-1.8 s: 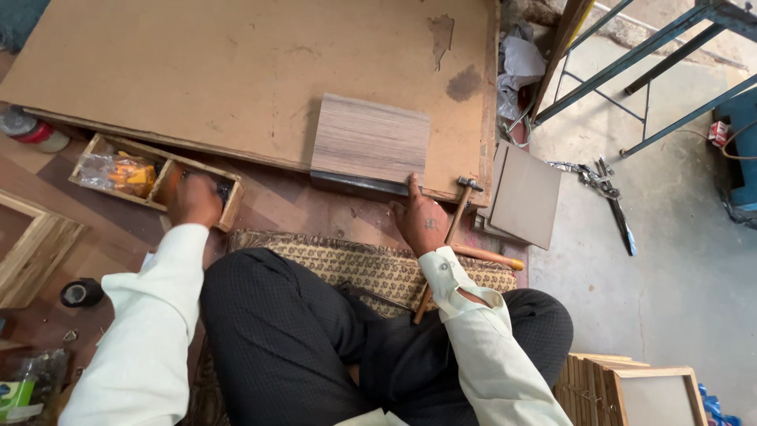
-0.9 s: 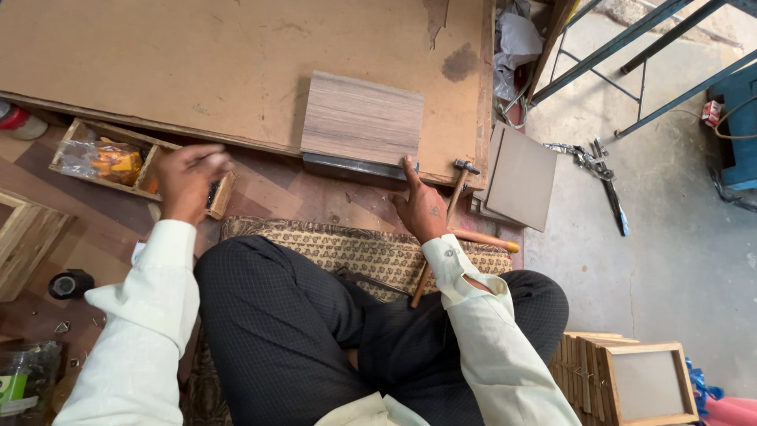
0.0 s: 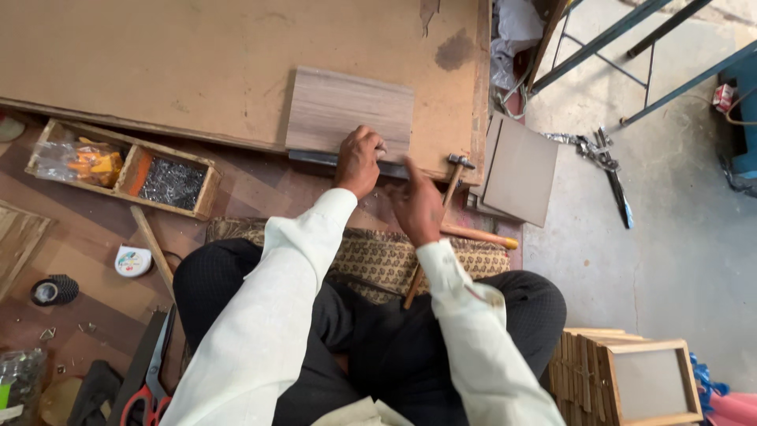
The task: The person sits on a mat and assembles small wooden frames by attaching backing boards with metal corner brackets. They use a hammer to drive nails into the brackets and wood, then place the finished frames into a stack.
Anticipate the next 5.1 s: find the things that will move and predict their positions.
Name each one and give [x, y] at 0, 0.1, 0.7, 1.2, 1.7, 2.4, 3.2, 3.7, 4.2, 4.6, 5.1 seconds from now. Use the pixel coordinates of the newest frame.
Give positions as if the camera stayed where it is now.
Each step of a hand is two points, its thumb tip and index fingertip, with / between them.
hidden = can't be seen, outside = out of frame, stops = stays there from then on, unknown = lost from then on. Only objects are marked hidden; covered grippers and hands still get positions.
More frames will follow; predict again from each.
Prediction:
wooden frame with wood-grain backing board: [350, 114] [350, 114] [350, 114] [350, 114] [350, 114] [349, 111] [353, 112] [356, 112] [379, 117] stops
small hammer with wooden handle: [445, 207] [445, 207] [433, 210] [399, 208] [412, 197] [416, 193] [418, 190] [413, 207] [380, 204] stops
left hand: [377, 150]/[380, 149] [375, 150]/[379, 149] [381, 152]/[383, 150] [375, 154]/[383, 150] [376, 146]/[376, 143] [370, 152]/[374, 150] [373, 151]/[375, 149] [382, 152]/[382, 146] [333, 151]/[331, 142] [258, 134]/[259, 130] [183, 180]/[189, 174]
right hand: [393, 189]/[411, 154] [416, 189]/[439, 170] [418, 247]/[409, 247] [402, 259]/[407, 249] [412, 263]/[418, 246] [422, 250]/[422, 246] [418, 256]/[424, 241] [417, 250]/[415, 260] [391, 248]/[396, 238] [383, 245]/[389, 235] [381, 245]/[386, 236]

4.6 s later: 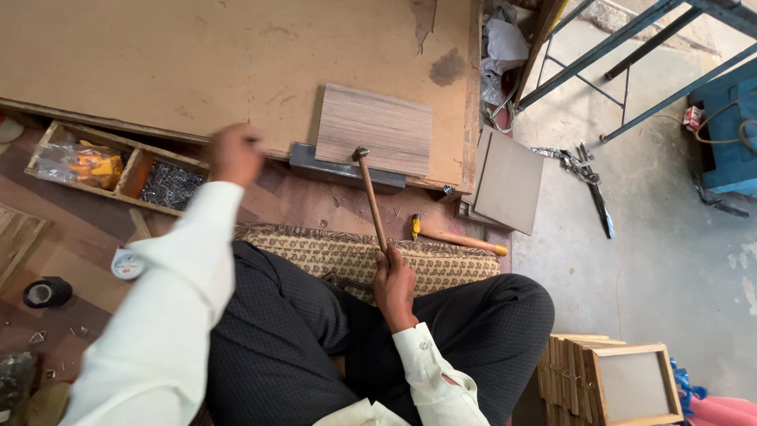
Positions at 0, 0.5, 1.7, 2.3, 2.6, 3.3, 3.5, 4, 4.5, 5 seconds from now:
wooden frame with wood-grain backing board: [374, 130] [374, 130] [374, 130] [374, 130] [374, 130] [372, 125] [371, 126] [370, 125] [370, 127] [349, 123]
small hammer with wooden handle: [374, 209] [372, 208] [371, 209] [371, 211] [372, 203] [373, 208] [386, 192] [379, 201] [426, 197] [407, 245]
left hand: [260, 145]/[261, 141] [186, 189]/[191, 183] [330, 152]/[333, 150] [334, 156]/[336, 153] [338, 158]/[336, 154] [323, 150]/[318, 149] [322, 149]/[319, 148] [320, 149]/[317, 150] [322, 150]/[313, 144] [314, 128]/[281, 100]
right hand: [380, 253]/[385, 243] [378, 253]/[383, 244] [379, 253]/[383, 247] [377, 252]/[384, 244] [380, 249]/[387, 237] [384, 250]/[389, 242] [388, 246]/[393, 235] [387, 247]/[390, 238] [417, 243]/[414, 242] [408, 280]/[397, 278]

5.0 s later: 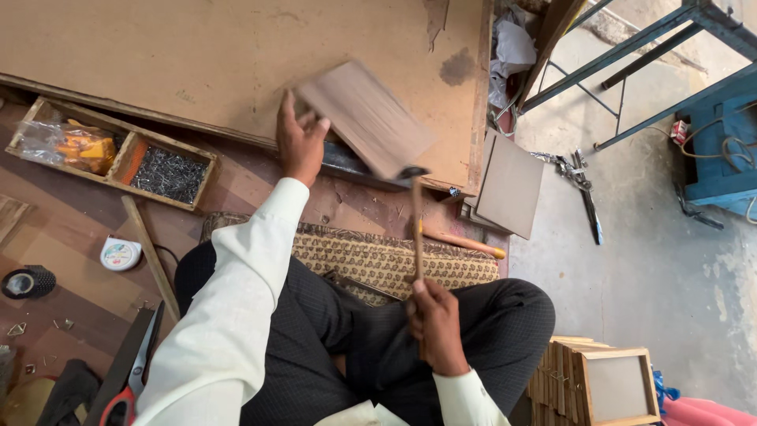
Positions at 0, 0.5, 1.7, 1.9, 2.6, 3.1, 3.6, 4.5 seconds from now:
wooden frame with wood-grain backing board: [364, 121] [363, 105] [369, 108] stops
small hammer with wooden handle: [418, 248] [431, 233] [429, 233] [428, 232] [427, 233] [429, 234] [428, 233] [402, 218]
small nail: hidden hidden hidden hidden hidden [336, 151] [358, 151] [364, 154]
left hand: [327, 124]/[294, 94] [349, 170]/[355, 142] [216, 132]/[215, 130] [180, 177]/[184, 161] [180, 159]/[181, 159] [335, 143]/[338, 145] [355, 149]/[358, 149] [361, 153]/[365, 154]
right hand: [418, 283]/[406, 281] [423, 258]/[410, 254] [411, 253]/[399, 251] [411, 252]/[399, 250] [409, 252]/[398, 251] [405, 253]/[399, 257] [400, 256]/[395, 260] [397, 259]/[401, 251]

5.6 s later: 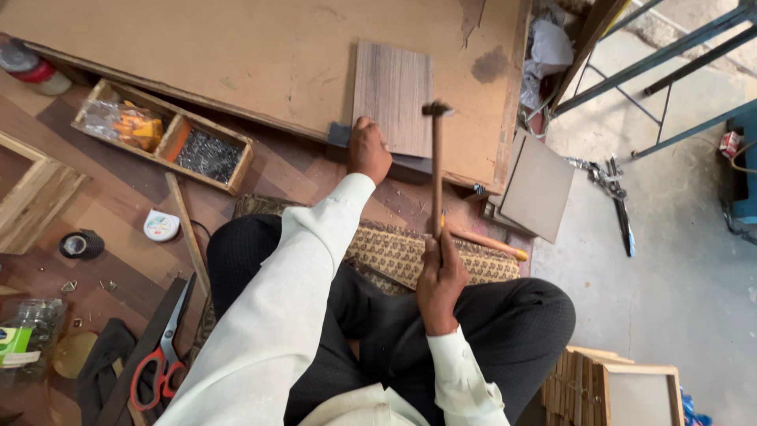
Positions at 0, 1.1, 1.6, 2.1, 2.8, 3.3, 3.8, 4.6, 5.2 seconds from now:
wooden frame with wood-grain backing board: [393, 99] [393, 99] [401, 98] [474, 70] [416, 111] [396, 111] [389, 105] stops
small hammer with wooden handle: [436, 187] [426, 199] [440, 213] [443, 202] stops
left hand: [377, 144]/[380, 143] [381, 143]/[382, 140] [378, 140]/[364, 138] [406, 132]/[410, 114] [372, 100]/[357, 84] [366, 103]/[357, 92] [365, 148]/[362, 131] [110, 267]/[75, 260] [121, 265]/[108, 249]
right hand: [430, 240]/[439, 228] [428, 242]/[431, 234] [438, 239]/[424, 237] [530, 175]/[531, 161] [492, 117]/[490, 118] [398, 163]/[391, 160] [387, 248]/[383, 247] [377, 245]/[376, 239] [375, 248]/[373, 242]

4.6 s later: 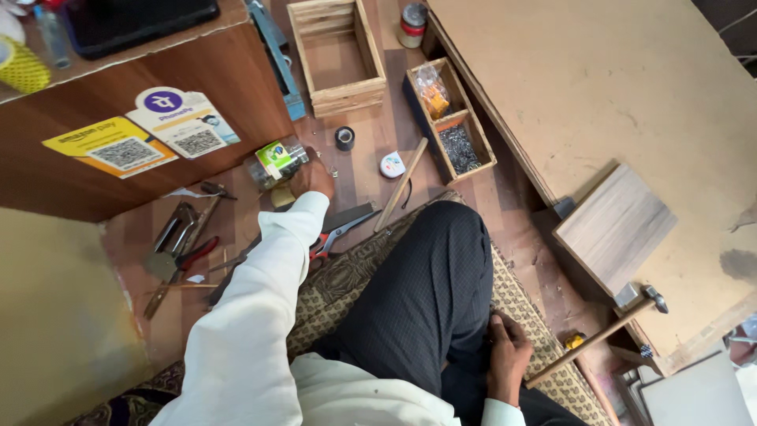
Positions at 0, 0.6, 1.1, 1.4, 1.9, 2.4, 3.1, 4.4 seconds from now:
small metal hanger bracket: hidden hidden [332, 177] [336, 181] [505, 245] [581, 320] [581, 327] [586, 321]
left hand: [324, 170]/[313, 150] [332, 175]/[336, 160] [336, 176]/[334, 170] [341, 175]/[340, 171] [497, 242]/[502, 241] [569, 315]/[587, 310] [573, 317]/[584, 315] [583, 317]/[591, 310]
right hand: [496, 317]/[496, 312] [495, 319]/[494, 313] [492, 319]/[491, 312] [491, 320]/[490, 313] [531, 304]/[549, 294] [571, 330]/[584, 319] [591, 339]/[587, 326] [581, 330]/[590, 320]

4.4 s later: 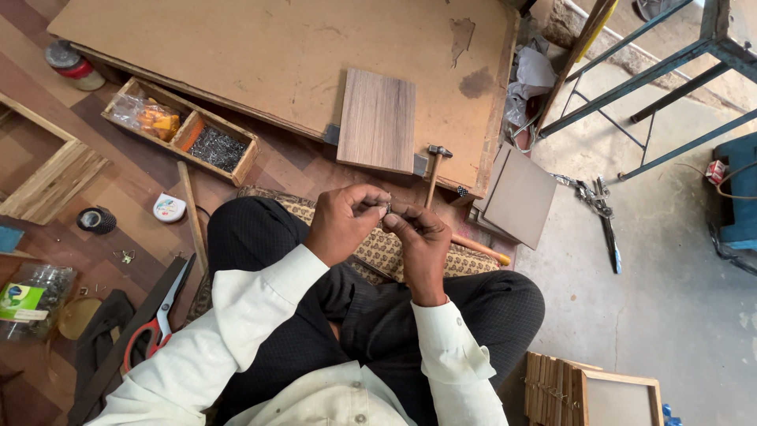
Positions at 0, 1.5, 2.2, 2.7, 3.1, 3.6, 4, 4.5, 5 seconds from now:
small metal hanger bracket: [387, 208] [390, 224] [389, 232] [391, 234] [392, 233] [391, 236] [383, 231] [392, 187] [393, 182]
left hand: [381, 208]/[383, 198] [381, 218]/[388, 214] [381, 227]/[384, 227] [376, 230]/[382, 226] [383, 232]/[387, 230] [387, 235]/[389, 231] [378, 230]/[377, 227] [373, 172]/[369, 165] [382, 179]/[383, 175]
right hand: [390, 217]/[390, 205] [397, 225]/[397, 220] [396, 233]/[399, 230] [400, 234]/[397, 231] [396, 231]/[389, 235] [394, 240]/[392, 238] [386, 238]/[385, 232] [396, 191]/[394, 184] [396, 182]/[405, 182]

